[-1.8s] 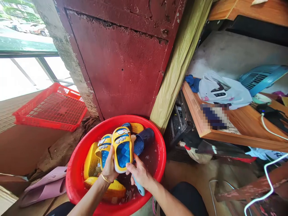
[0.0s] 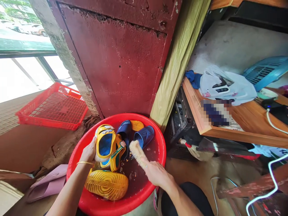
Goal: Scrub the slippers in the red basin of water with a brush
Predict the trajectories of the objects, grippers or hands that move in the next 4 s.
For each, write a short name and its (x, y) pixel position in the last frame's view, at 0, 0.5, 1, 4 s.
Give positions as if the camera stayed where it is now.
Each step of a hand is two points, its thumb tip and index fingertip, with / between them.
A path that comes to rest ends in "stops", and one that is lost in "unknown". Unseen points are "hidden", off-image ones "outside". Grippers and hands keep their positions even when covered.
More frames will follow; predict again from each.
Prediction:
scrub brush with light blue handle: (139, 155) (146, 152) (151, 150) (151, 135)
yellow cartoon slipper with blue insole: (105, 145) (104, 151) stops
navy blue slipper: (144, 138) (144, 138) (152, 148) (115, 139)
left hand: (98, 138)/(101, 138) (120, 148)/(119, 142) (146, 154)/(141, 150) (113, 149)/(108, 141)

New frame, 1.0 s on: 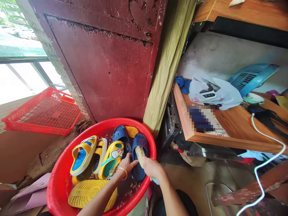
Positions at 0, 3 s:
scrub brush with light blue handle: (141, 157) (141, 141)
navy blue slipper: (139, 155) (101, 145)
left hand: (136, 161)/(132, 156) (98, 157)/(94, 148)
right hand: (144, 165)/(142, 162) (142, 155)/(142, 144)

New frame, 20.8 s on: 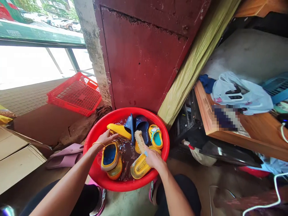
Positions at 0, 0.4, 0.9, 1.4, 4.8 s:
scrub brush with light blue handle: (141, 143) (142, 142) (142, 133) (148, 130) (127, 153)
yellow cartoon slipper with blue insole: (110, 156) (114, 158) (130, 136) (140, 141) hidden
left hand: (118, 136)/(115, 133) (107, 151)/(110, 143) (121, 138)/(120, 124) (134, 140)/(130, 126) unknown
right hand: (149, 158)/(144, 144) (148, 157)/(144, 146) (144, 151)/(146, 140) (145, 145)/(147, 134) (135, 165)/(127, 160)

